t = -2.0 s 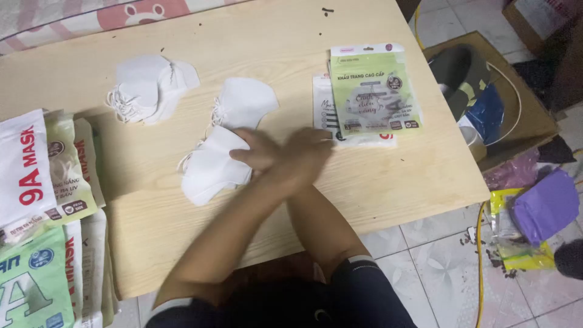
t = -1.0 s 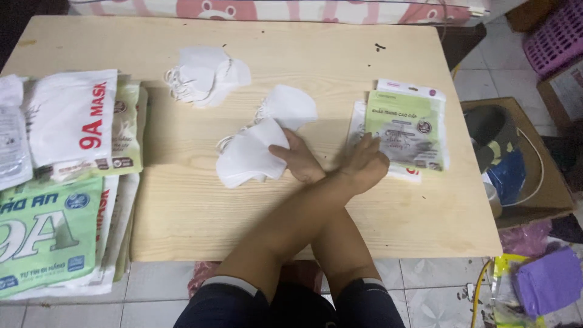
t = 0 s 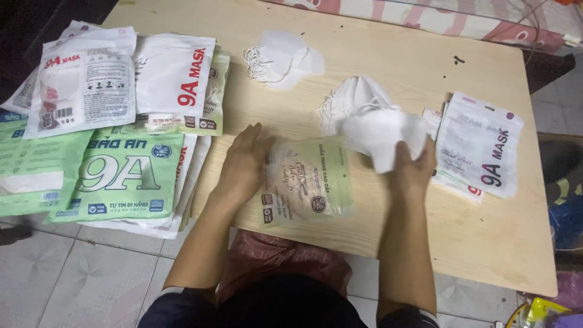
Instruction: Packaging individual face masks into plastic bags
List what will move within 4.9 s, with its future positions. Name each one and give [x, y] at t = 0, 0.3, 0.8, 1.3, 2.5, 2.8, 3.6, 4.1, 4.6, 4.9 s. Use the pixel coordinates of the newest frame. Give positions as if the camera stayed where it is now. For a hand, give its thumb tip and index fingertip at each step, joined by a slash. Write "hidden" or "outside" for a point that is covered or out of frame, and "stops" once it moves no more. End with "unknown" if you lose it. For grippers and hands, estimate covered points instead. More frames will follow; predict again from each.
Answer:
light green mask bag: [307, 179] [303, 183] [280, 174] [277, 175] [275, 175] [281, 176] [282, 171] [301, 166] [308, 170] [308, 160]
stack of white masks: [384, 137] [389, 180] [393, 193] [387, 205] [392, 202] [391, 203] [333, 240] [314, 242] [338, 245] [358, 196]
left hand: [261, 153]/[272, 142] [327, 220]/[321, 189] [286, 188]/[289, 171] [310, 210]/[310, 182] [304, 207]/[304, 187] [306, 211]/[309, 197] [308, 191]/[311, 180] [294, 187]/[297, 184] [298, 185]/[303, 181] [308, 185]/[308, 172]
right hand: [398, 142]/[411, 129] [403, 185]/[416, 168] [412, 196]/[424, 185] [405, 210]/[417, 199] [410, 213]/[422, 201] [407, 213]/[420, 200] [347, 220]/[324, 182] [321, 221]/[289, 196] [357, 222]/[338, 199] [376, 201]/[391, 183]

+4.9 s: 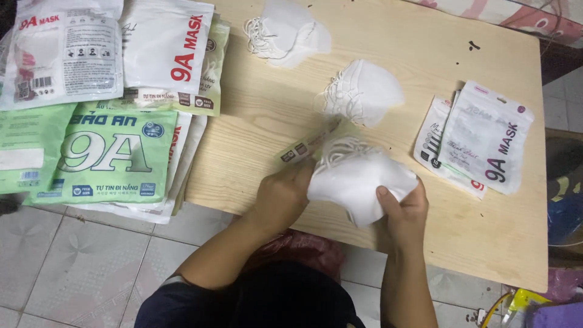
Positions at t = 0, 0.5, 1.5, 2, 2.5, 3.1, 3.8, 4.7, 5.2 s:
light green mask bag: [314, 146] [307, 151] [311, 171] [311, 175] [312, 182] [348, 219] [316, 165] [167, 38] [143, 47]
stack of white masks: [362, 184] [341, 197] [304, 170] [305, 171] [307, 177] [342, 230] [314, 185] [169, 43] [143, 51]
left hand: [312, 173]/[312, 158] [323, 185]/[328, 177] [341, 212]/[346, 201] [321, 243]/[333, 199] [325, 232]/[329, 220] [315, 214]/[326, 203] [148, 177]/[135, 142] [22, 57]/[21, 1] [68, 122]/[67, 41]
right hand: [380, 191]/[397, 172] [353, 203]/[366, 182] [338, 189]/[335, 181] [359, 186]/[353, 178] [387, 182]/[385, 173] [371, 208]/[377, 199] [324, 185]/[327, 169] [158, 25]/[199, 12] [209, 57]/[218, 43]

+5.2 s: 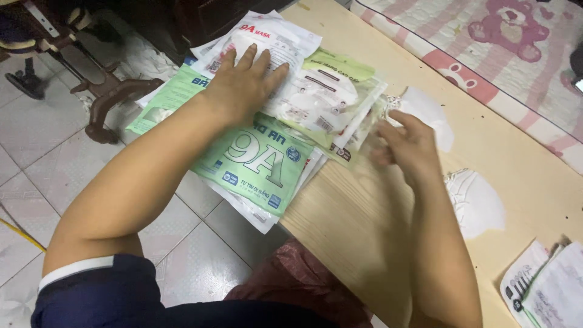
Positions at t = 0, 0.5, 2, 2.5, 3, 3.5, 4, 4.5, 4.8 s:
pile of white masks: [475, 202] [475, 202] [467, 213] [533, 190] stops
bunch of white masks: hidden hidden hidden [434, 236] [415, 215] [410, 206] [415, 225] [417, 209] [413, 200]
white folded mask: hidden hidden hidden hidden hidden [487, 220] [429, 216] hidden hidden
left hand: [248, 119]/[287, 67] [509, 189]/[544, 164] [415, 181]/[419, 177] [438, 205]/[443, 194] [422, 183]/[429, 186] [410, 172]/[416, 176] [427, 183]/[434, 191] [418, 178]/[426, 181] [406, 162]/[413, 164]
right hand: [380, 122]/[386, 113] [503, 206]/[507, 204] [453, 217]/[473, 209] [440, 226]/[456, 219] [453, 210]/[484, 206] [515, 225]/[527, 229] [445, 210]/[450, 209] [468, 207]/[475, 210] [443, 218]/[471, 205]

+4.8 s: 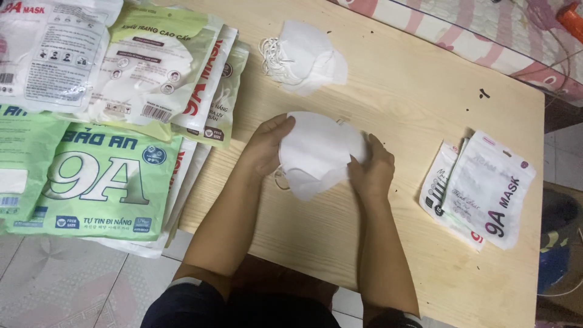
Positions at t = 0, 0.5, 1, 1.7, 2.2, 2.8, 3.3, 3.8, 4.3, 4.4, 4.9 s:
bunch of white masks: [314, 155] [315, 162] [321, 173] [310, 154] [312, 157] [319, 173] [318, 171] [306, 148] [312, 157] [314, 160] [308, 162]
white folded mask: hidden [391, 148] [330, 166] hidden hidden hidden hidden hidden hidden hidden hidden
white folded mask: hidden hidden hidden hidden [361, 144] [333, 169] hidden hidden hidden hidden hidden
white folded mask: hidden hidden hidden hidden hidden hidden hidden hidden [362, 153] [363, 152] [393, 149]
left hand: [293, 118]/[303, 117] [305, 128]/[313, 130] [314, 131]/[326, 136] [289, 116]/[299, 111] [295, 122]/[302, 120] [310, 129]/[322, 131] [316, 133]/[323, 133] [284, 114]/[292, 110] [296, 122]/[301, 118] [299, 125]/[303, 121] [302, 128]/[310, 125]
right hand: [351, 159]/[371, 137] [422, 147]/[428, 147] [344, 151]/[347, 148] [350, 157]/[373, 139] [365, 150]/[371, 145] [341, 158]/[356, 139] [334, 156]/[347, 134] [343, 161]/[366, 144] [365, 161]/[373, 156] [367, 161]/[373, 158] [408, 153]/[416, 151]

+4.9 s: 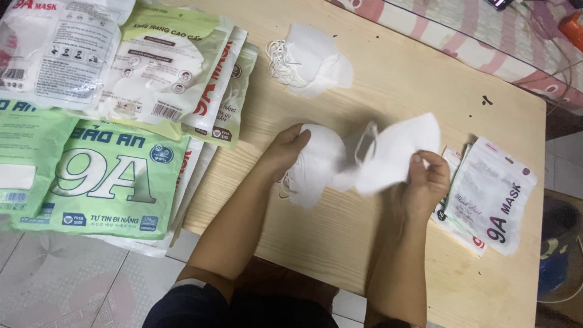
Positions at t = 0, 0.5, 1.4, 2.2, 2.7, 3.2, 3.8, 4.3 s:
bunch of white masks: [312, 164] [320, 176] [319, 165] [323, 172] [321, 170] [315, 162] [318, 170] [320, 173]
white folded mask: [398, 153] [329, 173] hidden hidden hidden hidden hidden hidden
white folded mask: hidden hidden [368, 155] [336, 170] hidden hidden hidden hidden
white folded mask: hidden hidden hidden hidden hidden [359, 159] [348, 171] hidden
left hand: [308, 130]/[315, 127] [319, 133]/[328, 135] [308, 131]/[313, 126] [312, 131]/[319, 131] [316, 135]/[321, 132] [301, 126]/[306, 122] [311, 130]/[315, 126] [323, 143]/[328, 137]
right hand: [413, 157]/[421, 156] [344, 165]/[346, 159] [369, 164]/[391, 151] [347, 164]/[356, 147] [342, 155]/[350, 140] [365, 162]/[392, 148] [356, 163]/[368, 146] [324, 164]/[347, 136]

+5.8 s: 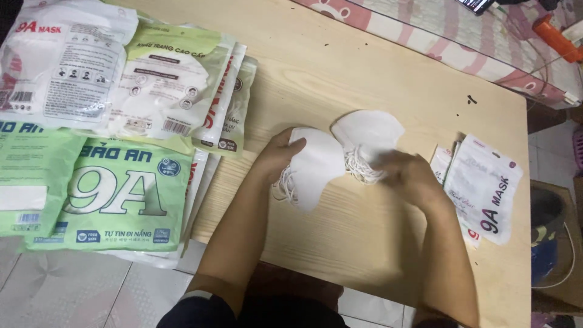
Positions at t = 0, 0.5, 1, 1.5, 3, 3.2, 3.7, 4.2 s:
pile of white masks: [366, 143] [372, 143] [400, 131] [400, 131] [400, 131] [392, 141] [384, 147] [388, 152]
bunch of white masks: [310, 168] [308, 166] [312, 169] [325, 175] [316, 172] stops
white folded mask: hidden hidden [383, 145] [348, 169] hidden hidden hidden hidden
left hand: [306, 138]/[308, 132] [305, 137]/[306, 133] [312, 139]/[312, 136] [314, 138]/[317, 135] [314, 137]/[322, 141] [306, 134]/[313, 137] [306, 134]/[314, 137] [306, 134]/[311, 132]
right hand: [385, 178]/[373, 168] [360, 131]/[383, 103] [403, 135]/[416, 128] [367, 153]/[373, 150] [344, 159]/[351, 158] [363, 132]/[373, 121] [361, 140]/[386, 126] [375, 146]/[402, 126]

